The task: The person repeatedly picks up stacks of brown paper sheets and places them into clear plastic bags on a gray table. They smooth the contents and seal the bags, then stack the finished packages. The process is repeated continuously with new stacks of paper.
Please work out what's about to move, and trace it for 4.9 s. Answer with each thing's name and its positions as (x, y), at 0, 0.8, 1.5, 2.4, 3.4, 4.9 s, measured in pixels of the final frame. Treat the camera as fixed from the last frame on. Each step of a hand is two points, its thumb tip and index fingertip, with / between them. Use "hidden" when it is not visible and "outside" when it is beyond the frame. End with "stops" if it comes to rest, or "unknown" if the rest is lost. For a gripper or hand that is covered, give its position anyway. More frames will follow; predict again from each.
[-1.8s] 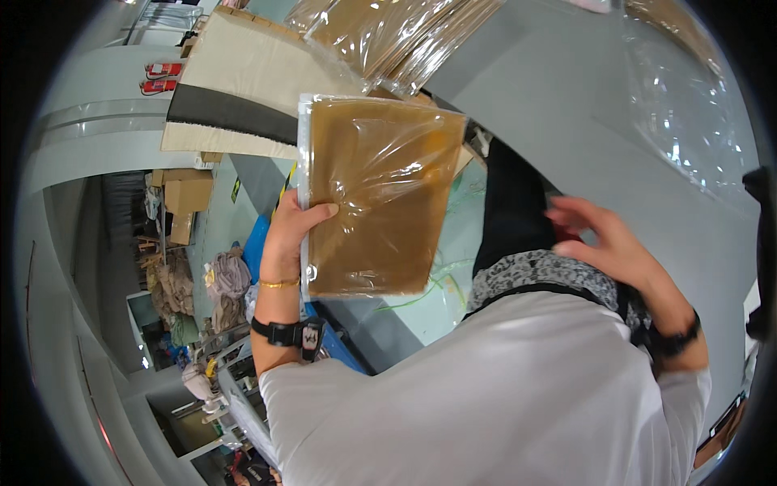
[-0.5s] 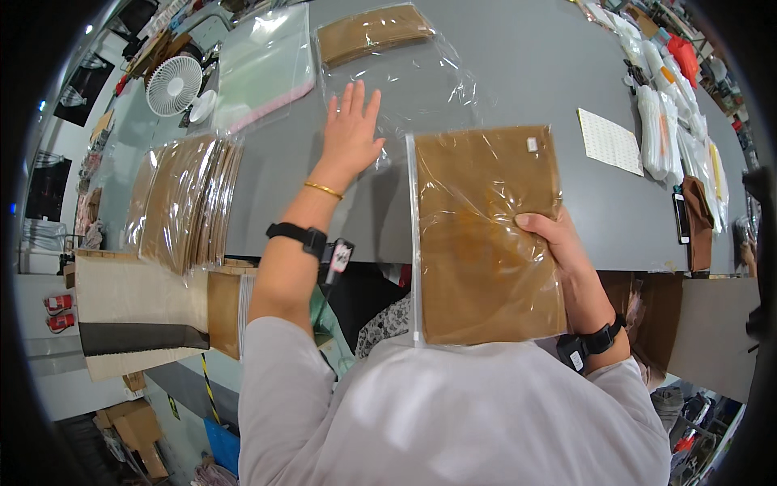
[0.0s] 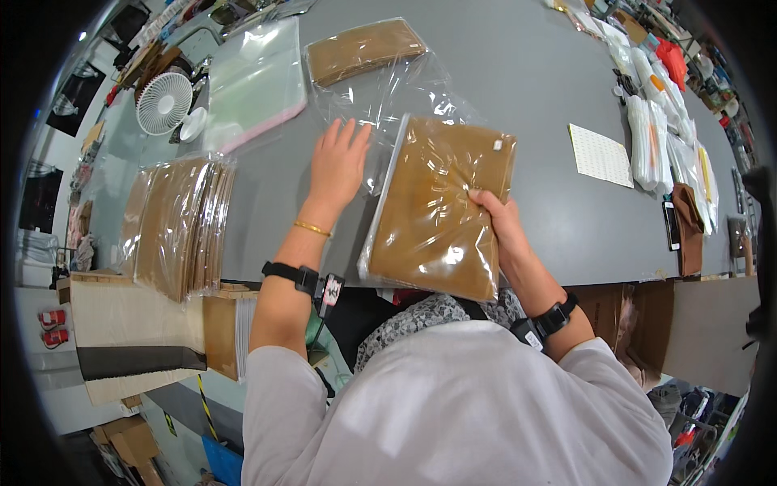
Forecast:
stack of brown sheets in sleeves: (439, 207) (456, 178) (426, 178) (414, 256) (396, 206) (381, 147)
clear plastic bag: (388, 95) (387, 99) (382, 105) (384, 167) (386, 165) (390, 153)
left hand: (362, 146)/(362, 124) (380, 171)/(376, 169) (359, 169)/(352, 179) (328, 290)/(325, 283) (420, 298)/(409, 257) (368, 232)/(366, 217)
right hand: (475, 195)/(471, 190) (496, 175)/(519, 168) (458, 131)/(463, 128) (519, 250)/(517, 248) (434, 223)/(422, 201) (436, 242)/(415, 229)

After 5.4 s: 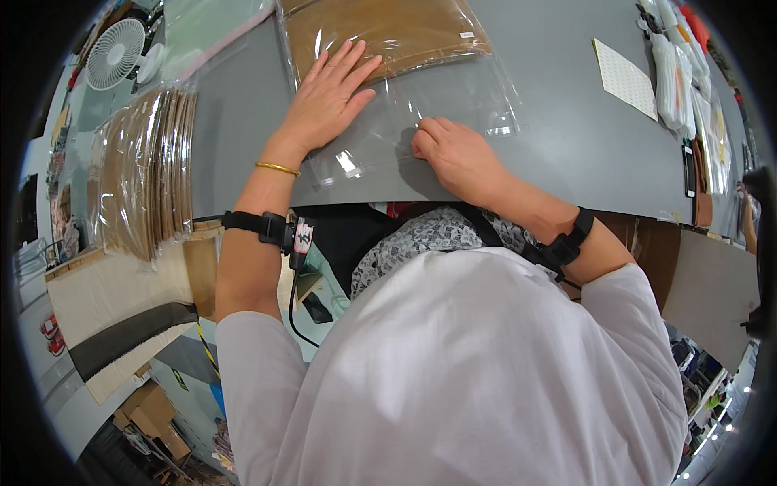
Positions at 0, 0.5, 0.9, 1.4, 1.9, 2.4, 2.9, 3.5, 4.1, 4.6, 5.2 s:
stack of brown sheets in sleeves: (382, 34) (378, 43) (379, 48) (386, 50) (389, 42) (385, 46) (386, 38) (323, 55) (134, 181) (119, 177) (119, 177)
clear plastic bag: (395, 67) (387, 52) (382, 59) (392, 67) (385, 32) (372, 21) (370, 7) (310, 30) (118, 188) (108, 178) (108, 178)
stack of brown sheets in sleeves: outside outside outside outside outside outside outside outside (92, 183) hidden hidden
left hand: (370, 93)/(378, 58) (285, 134)/(300, 99) (345, 175)/(356, 171) (334, 206)/(339, 182) (319, 144)/(324, 130) (307, 99)/(298, 95) (344, 57)/(322, 36) (226, 21)/(206, 21) (112, 233)/(113, 237) (247, 269)/(219, 268) (235, 268)/(221, 267)
right hand: (433, 158)/(425, 153) (651, 186)/(654, 160) (500, 102)/(471, 78) (502, 99)/(480, 78) (504, 72)/(491, 61) (472, 38)/(489, 40) (460, 17)/outside outside (136, 90)/(142, 77) (331, 23)/(327, 22) (525, 56)/(523, 48)

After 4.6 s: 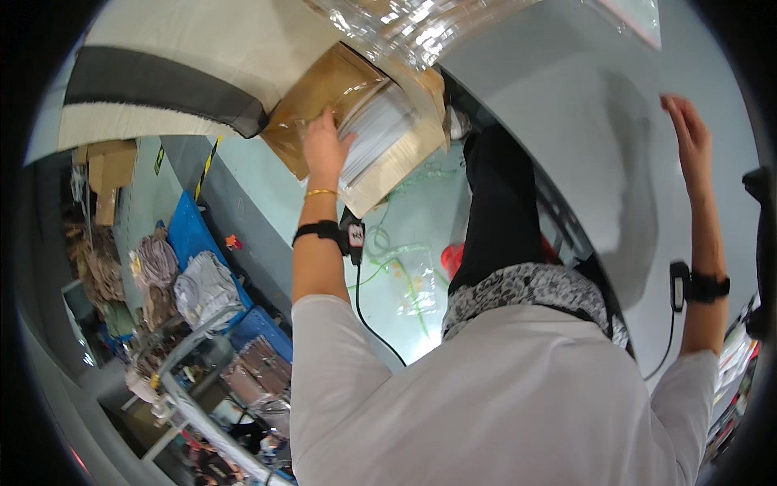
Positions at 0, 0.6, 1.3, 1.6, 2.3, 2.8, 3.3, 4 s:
stack of brown sheets in sleeves: (322, 103) (317, 107) (506, 220) (668, 218) (654, 256) (687, 297) (655, 263) (673, 200)
clear plastic bag: hidden hidden hidden hidden outside (663, 114) (651, 100) (673, 103)
left hand: (357, 138)/(332, 110) (342, 125)/(330, 110) (405, 268)/(408, 193) (658, 175)/(646, 170) outside (675, 176)/(664, 167) (694, 162)/(687, 154) (623, 133)/(617, 132)
right hand: (673, 110)/(665, 99) (695, 255)/(697, 248) (582, 310)/(547, 218) (687, 257)/(686, 223) (660, 300)/(660, 283) (685, 341)/(694, 315) (675, 293)/(674, 269) (691, 237)/(683, 217)

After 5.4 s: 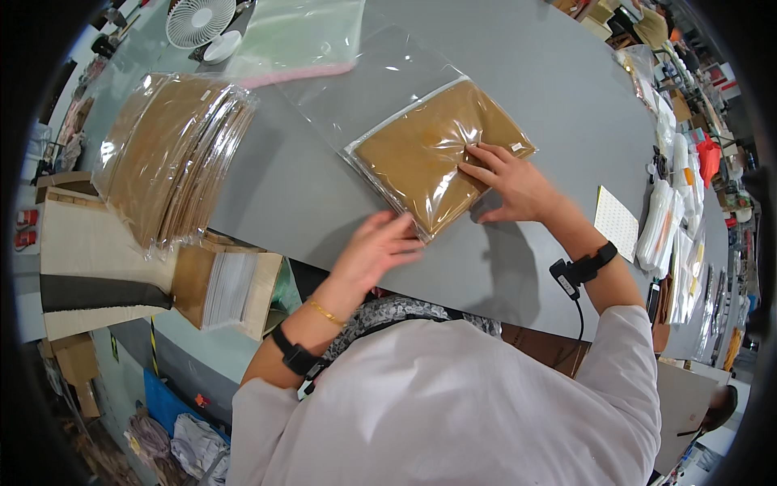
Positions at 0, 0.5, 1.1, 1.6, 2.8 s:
stack of brown sheets in sleeves: (439, 156) (459, 160) (459, 152) (451, 116) (434, 41)
clear plastic bag: (395, 115) (447, 110) (451, 113) (450, 114) (444, 101)
left hand: (397, 209)/(398, 208) (443, 248)/(447, 221) (469, 249)/(461, 194) (456, 242)/(456, 195) (464, 267)/(463, 226)
right hand: (480, 205)/(463, 155) (492, 207)/(481, 167) (480, 180)/(471, 150) (466, 141)/(461, 111) (386, 74)/(386, 63)

